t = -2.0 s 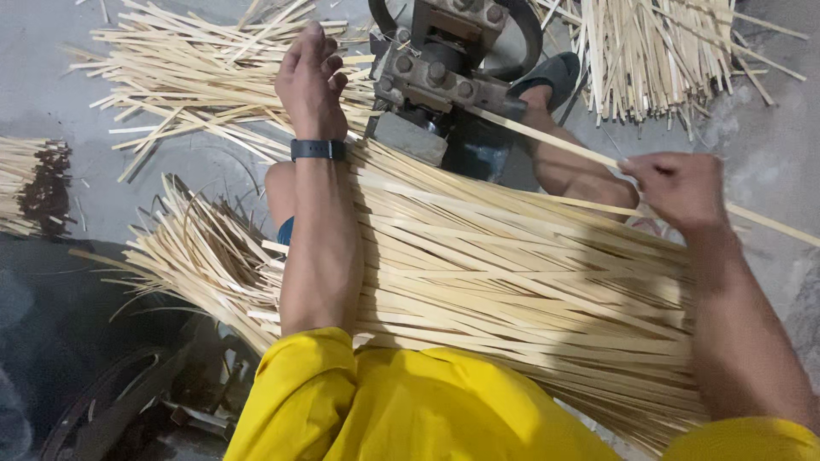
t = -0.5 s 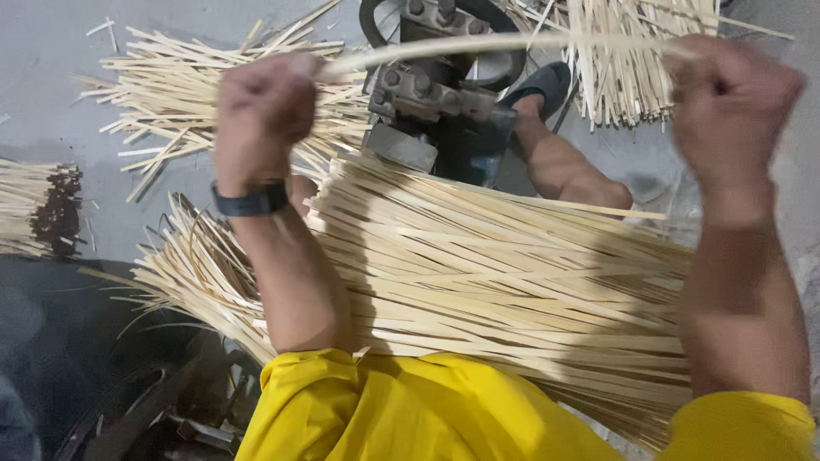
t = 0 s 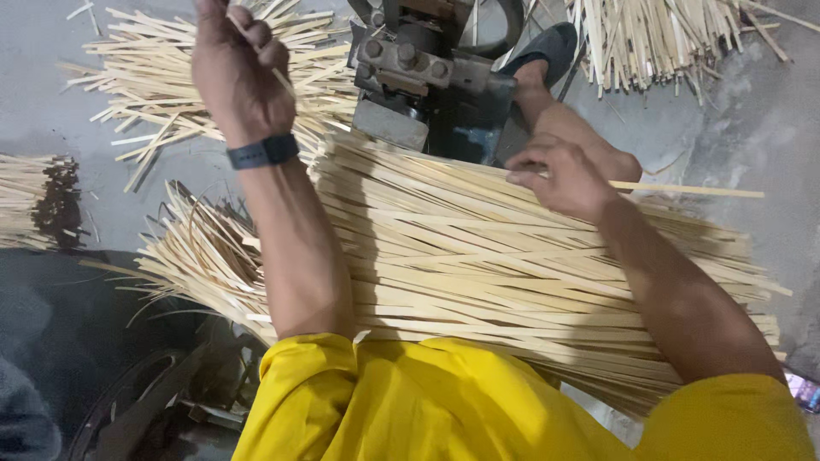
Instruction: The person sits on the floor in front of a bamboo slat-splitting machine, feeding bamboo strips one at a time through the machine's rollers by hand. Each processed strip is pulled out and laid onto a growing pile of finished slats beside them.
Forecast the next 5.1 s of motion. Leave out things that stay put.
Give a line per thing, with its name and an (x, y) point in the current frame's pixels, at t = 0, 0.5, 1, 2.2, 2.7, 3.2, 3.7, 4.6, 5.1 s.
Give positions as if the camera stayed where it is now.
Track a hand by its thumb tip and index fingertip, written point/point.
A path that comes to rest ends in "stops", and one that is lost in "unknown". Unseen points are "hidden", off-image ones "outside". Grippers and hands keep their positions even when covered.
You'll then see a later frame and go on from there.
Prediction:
pale bamboo strip: (250, 38) (274, 33) (271, 36) (281, 32) (280, 40) (288, 46) stops
pale bamboo strip: (577, 182) (629, 138) (623, 122) hidden hidden hidden hidden hidden hidden
pale bamboo strip: hidden hidden hidden (666, 133) (561, 113) hidden hidden hidden hidden
pale bamboo strip: hidden hidden hidden hidden hidden (544, 180) (623, 167) (480, 96) hidden
left hand: outside (275, 18)/(292, 19) (261, 22)/(284, 19) (277, 18)/(298, 15) (283, 10)/(305, 23) (287, 12)/(307, 22) (292, 13)/(309, 28) (290, 11)/(310, 25) (292, 10)/(313, 23)
right hand: (513, 180)/(512, 161) (610, 137)/(615, 129) (522, 128)/(519, 115) (676, 136)/(684, 135) (536, 139)/(536, 123) (502, 181)/(505, 169) (571, 151)/(569, 149) (479, 184)/(476, 174) (564, 126)/(565, 118)

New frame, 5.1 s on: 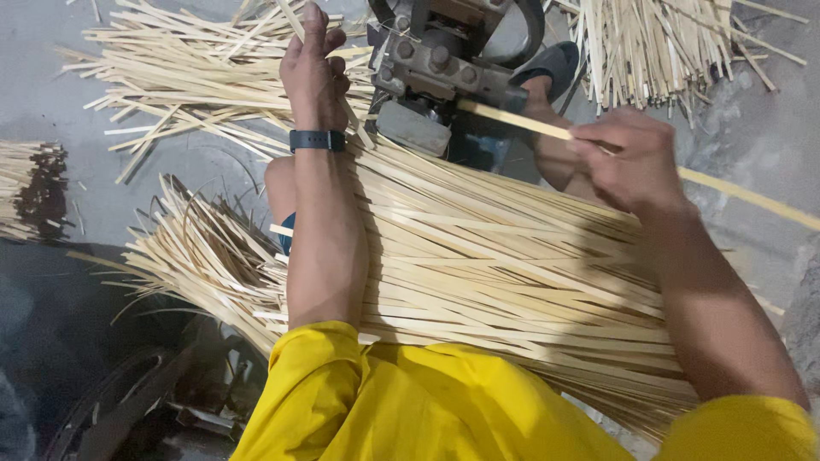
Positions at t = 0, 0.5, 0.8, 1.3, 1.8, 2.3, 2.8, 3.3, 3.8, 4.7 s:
pale bamboo strip: (305, 41) (303, 42) (305, 44) (303, 44) (303, 46) (305, 45) (302, 52) (292, 46) (299, 48) (230, 48)
pale bamboo strip: (647, 160) (634, 152) (542, 111) hidden hidden hidden hidden hidden hidden hidden
pale bamboo strip: hidden hidden hidden hidden (555, 196) (662, 168) (501, 109) (309, 22) (312, 54) (242, 112)
left hand: (309, 9)/(327, 23) (309, 13)/(325, 24) (309, 12)/(325, 30) (306, 14)/(322, 24) (308, 15)/(324, 23) (313, 11)/(324, 36) (331, 17)/(336, 37) (305, 13)/(318, 17) outside/(338, 6) (226, 16)/(272, 59)
right hand: (572, 139)/(573, 131) (532, 128)/(530, 112) (492, 178)/(495, 163) (519, 191)/(514, 167) (517, 204)/(525, 188) (620, 145)/(624, 145) (539, 120)/(543, 124) (526, 150)/(529, 146) (505, 103)/(507, 67) (771, 9)/(765, 5)

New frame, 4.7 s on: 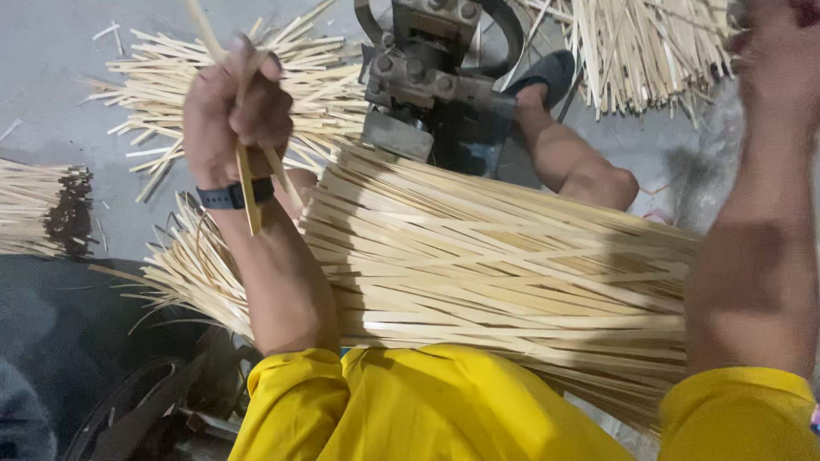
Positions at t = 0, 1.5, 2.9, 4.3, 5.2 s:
pale bamboo strip: (228, 70) (293, 68) stops
pale bamboo strip: hidden hidden (562, 195) (313, 56) hidden
left hand: (224, 42)/(267, 79) (297, 28)/(308, 47) (286, 30)/(311, 35) (280, 32)/(298, 46) (285, 31)/(300, 47)
right hand: (758, 7)/(752, 4) (471, 223)/(475, 207) (502, 186)/(501, 184) (499, 193)/(501, 176) (618, 146)/(628, 144)

